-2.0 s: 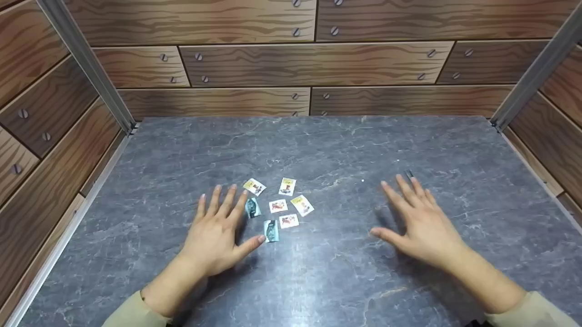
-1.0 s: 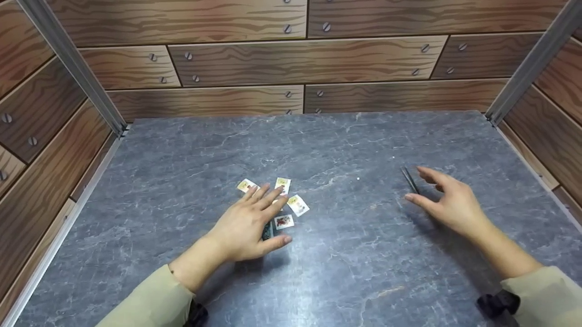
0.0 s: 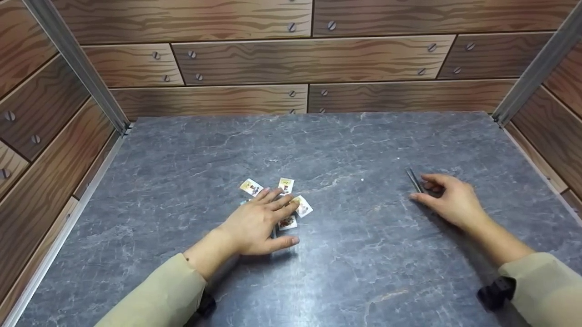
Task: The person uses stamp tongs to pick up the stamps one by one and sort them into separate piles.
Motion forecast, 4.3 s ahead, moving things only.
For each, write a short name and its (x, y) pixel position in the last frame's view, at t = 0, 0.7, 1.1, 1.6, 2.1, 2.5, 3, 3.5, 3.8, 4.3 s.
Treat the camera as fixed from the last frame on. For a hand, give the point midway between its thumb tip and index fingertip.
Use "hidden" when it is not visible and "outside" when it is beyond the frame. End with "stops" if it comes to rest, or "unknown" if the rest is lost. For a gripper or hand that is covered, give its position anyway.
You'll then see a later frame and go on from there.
metal stamp tongs: (416, 184) (415, 184) (412, 183) (412, 182) (382, 180) (357, 183) (343, 182) (337, 188) (331, 190) (326, 193)
right hand: (420, 189) (419, 192) (421, 193) (422, 192) (396, 185) (375, 188) (361, 185) (355, 191) (349, 194) (345, 197)

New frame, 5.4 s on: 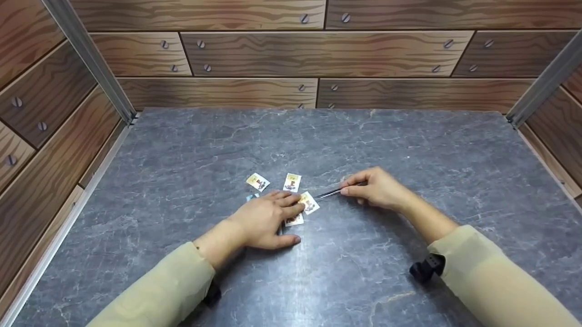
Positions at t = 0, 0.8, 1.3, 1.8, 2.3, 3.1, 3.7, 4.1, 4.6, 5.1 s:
metal stamp tongs: (333, 193) (330, 193) (330, 193) (330, 194) (330, 194) (334, 192) (348, 187) (359, 185) (381, 176) (403, 163)
white and yellow stamp: (309, 203) (309, 203) (309, 203) (309, 202) (309, 203) (311, 199) (324, 192) (335, 189) (354, 178) (375, 162)
right hand: (348, 195) (346, 196) (345, 195) (345, 195) (345, 196) (349, 194) (364, 189) (375, 187) (396, 179) (416, 169)

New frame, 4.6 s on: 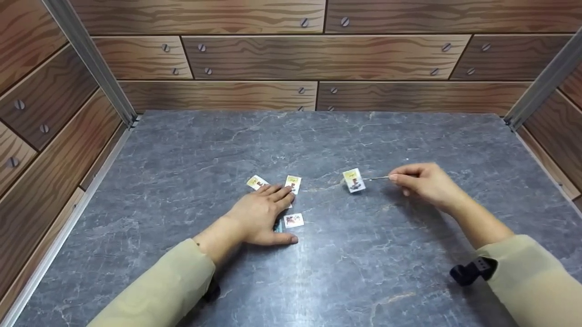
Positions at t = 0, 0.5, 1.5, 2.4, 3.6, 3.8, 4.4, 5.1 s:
metal stamp tongs: (380, 178) (402, 165) (425, 161) (420, 163) (427, 162) (426, 160) (403, 154) (361, 158)
white and yellow stamp: (354, 180) (374, 164) (399, 156) (395, 160) stops
right hand: (395, 181) (415, 171) (437, 167) (430, 169) (436, 168) (438, 166) (417, 160) (377, 163)

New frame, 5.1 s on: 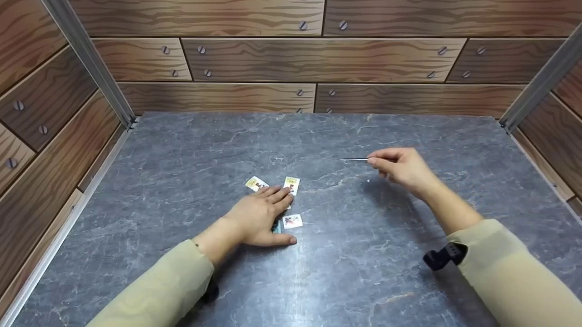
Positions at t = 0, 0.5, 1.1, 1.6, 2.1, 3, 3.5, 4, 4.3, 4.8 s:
metal stamp tongs: (359, 159) (337, 166) (322, 174) (318, 176) (317, 177) stops
right hand: (375, 164) (353, 172) (338, 179) (335, 181) (333, 182) stops

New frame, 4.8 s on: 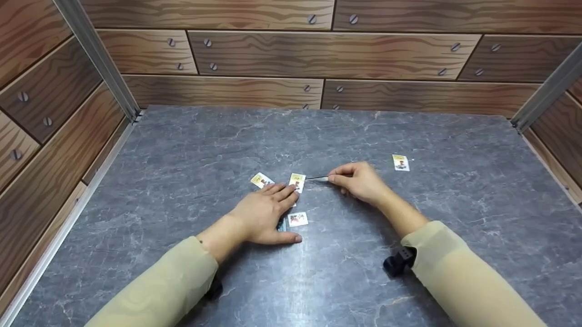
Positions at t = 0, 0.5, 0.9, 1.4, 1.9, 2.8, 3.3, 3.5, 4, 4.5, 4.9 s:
metal stamp tongs: (321, 178) (321, 179) (321, 179) (321, 181) (323, 179) (335, 172) (346, 168) (351, 167) (370, 162) (404, 157) (423, 155)
white and yellow stamp: (297, 183) (297, 183) (297, 183) (297, 182) (299, 181) (311, 173) (320, 169) (325, 167) (343, 161) (374, 154) (393, 152)
right hand: (336, 182) (336, 183) (336, 183) (337, 183) (339, 182) (352, 177) (362, 173) (367, 172) (386, 167) (420, 162) (436, 161)

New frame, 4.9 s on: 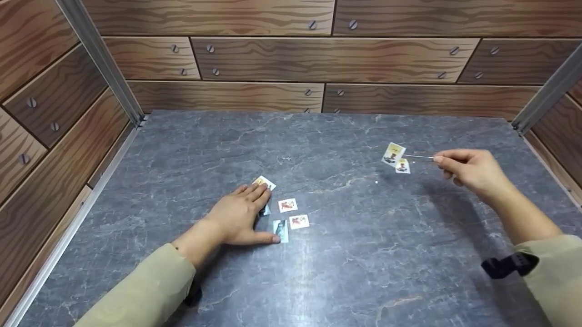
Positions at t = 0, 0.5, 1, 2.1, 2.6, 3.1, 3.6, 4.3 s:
metal stamp tongs: (424, 157) (439, 158) (443, 161) (442, 167) stops
white and yellow stamp: (393, 154) (409, 154) (414, 157) (414, 163) (412, 164) stops
right hand: (437, 164) (450, 165) (454, 167) (452, 172) stops

